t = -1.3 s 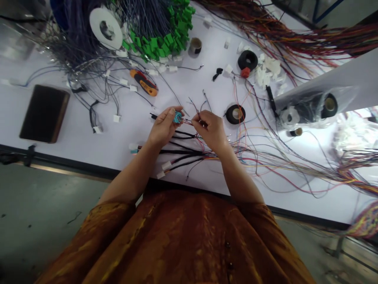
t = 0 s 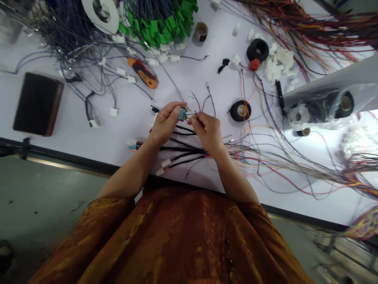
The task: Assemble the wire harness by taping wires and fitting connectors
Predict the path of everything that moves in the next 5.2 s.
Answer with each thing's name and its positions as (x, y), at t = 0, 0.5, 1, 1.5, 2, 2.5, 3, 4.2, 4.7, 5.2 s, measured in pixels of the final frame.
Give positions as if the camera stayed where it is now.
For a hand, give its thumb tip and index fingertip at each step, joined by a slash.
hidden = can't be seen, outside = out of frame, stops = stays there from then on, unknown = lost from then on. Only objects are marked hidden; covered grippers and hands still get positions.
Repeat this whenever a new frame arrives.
teal wire connector: (182, 114) (183, 115) (181, 115) (184, 116) (186, 121) (187, 122) (169, 111) (171, 113) (174, 116) (178, 117)
left hand: (181, 107)/(186, 107) (181, 106)/(186, 110) (180, 105)/(184, 108) (183, 107)/(186, 109) (187, 112)/(190, 114) (185, 111)/(188, 115) (164, 94)/(170, 103) (164, 94)/(174, 105) (170, 100)/(177, 109) (175, 103)/(181, 112)
right hand: (191, 118)/(191, 126) (201, 113)/(195, 115) (193, 121)/(193, 127) (192, 122)/(193, 128) (190, 124)/(190, 129) (194, 124)/(193, 129) (229, 143)/(228, 138) (204, 133)/(204, 136) (194, 125)/(191, 127) (191, 124)/(187, 128)

